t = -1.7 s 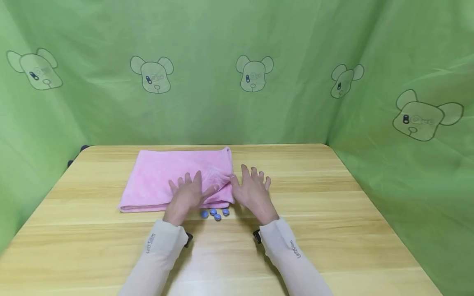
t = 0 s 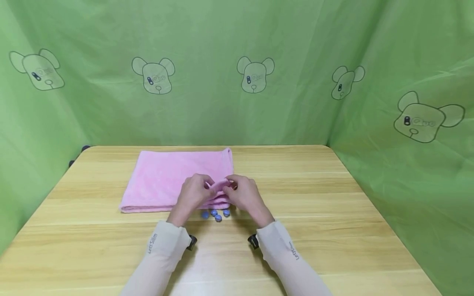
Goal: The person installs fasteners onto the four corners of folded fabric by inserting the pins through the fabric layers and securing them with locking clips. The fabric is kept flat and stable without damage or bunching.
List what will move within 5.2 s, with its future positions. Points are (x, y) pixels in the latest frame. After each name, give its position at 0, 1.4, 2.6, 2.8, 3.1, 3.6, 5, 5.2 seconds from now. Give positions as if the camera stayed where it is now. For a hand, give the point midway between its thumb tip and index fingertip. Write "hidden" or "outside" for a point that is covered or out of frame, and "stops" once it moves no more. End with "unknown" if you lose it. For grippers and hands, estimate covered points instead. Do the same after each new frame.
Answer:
right hand: (236, 183) (238, 185) (253, 184) (254, 187) (258, 192) (260, 196) (244, 192) (241, 194)

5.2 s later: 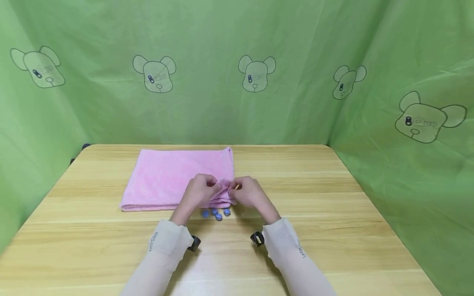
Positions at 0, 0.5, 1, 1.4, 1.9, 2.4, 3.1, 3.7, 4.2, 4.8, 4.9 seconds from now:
small metal pin: (234, 187) (225, 191) hidden hidden hidden (223, 187) stops
left hand: (234, 186) (235, 187) (236, 187) (235, 188) (232, 186) (234, 189) (234, 190) (233, 191) (222, 199) (217, 211) (218, 211)

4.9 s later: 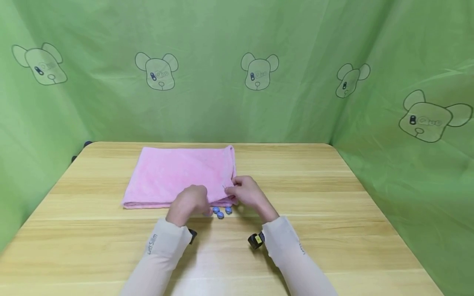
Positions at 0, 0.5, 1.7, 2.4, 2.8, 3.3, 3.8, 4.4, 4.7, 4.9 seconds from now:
round blue locking clip: (210, 212) hidden (217, 185) (221, 184) stops
left hand: (220, 210) (222, 212) (230, 187) (233, 185) (233, 185) (233, 185) (233, 184) (235, 184) stops

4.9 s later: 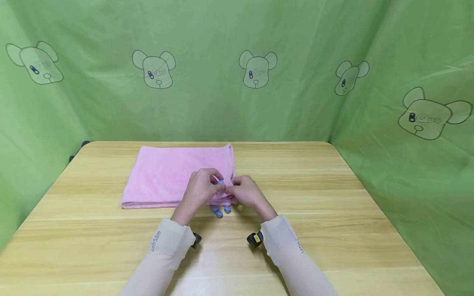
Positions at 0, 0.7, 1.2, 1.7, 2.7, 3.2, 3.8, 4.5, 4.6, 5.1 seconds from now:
right hand: (239, 191) (239, 191) (239, 191) (238, 191) (238, 190) (238, 191) (238, 190) (233, 182) stops

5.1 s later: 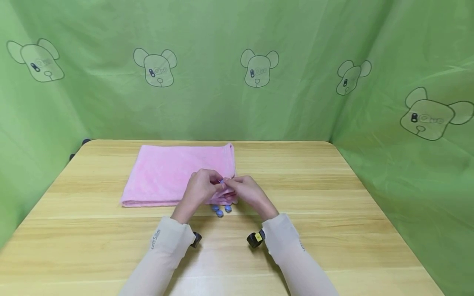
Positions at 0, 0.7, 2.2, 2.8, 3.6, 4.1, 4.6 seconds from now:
left hand: (237, 184) (233, 190) (205, 174) (235, 191) (229, 194) (224, 187) (235, 187)

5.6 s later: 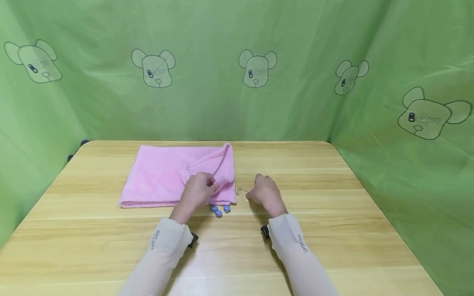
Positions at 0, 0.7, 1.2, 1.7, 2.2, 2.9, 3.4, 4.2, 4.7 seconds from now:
small metal pin: hidden hidden hidden hidden (248, 187) (239, 187) (235, 188) (225, 188) (224, 188)
right hand: (263, 191) (263, 195) (263, 196) (264, 196) (262, 192) (247, 192) (244, 193) (236, 191) (235, 190)

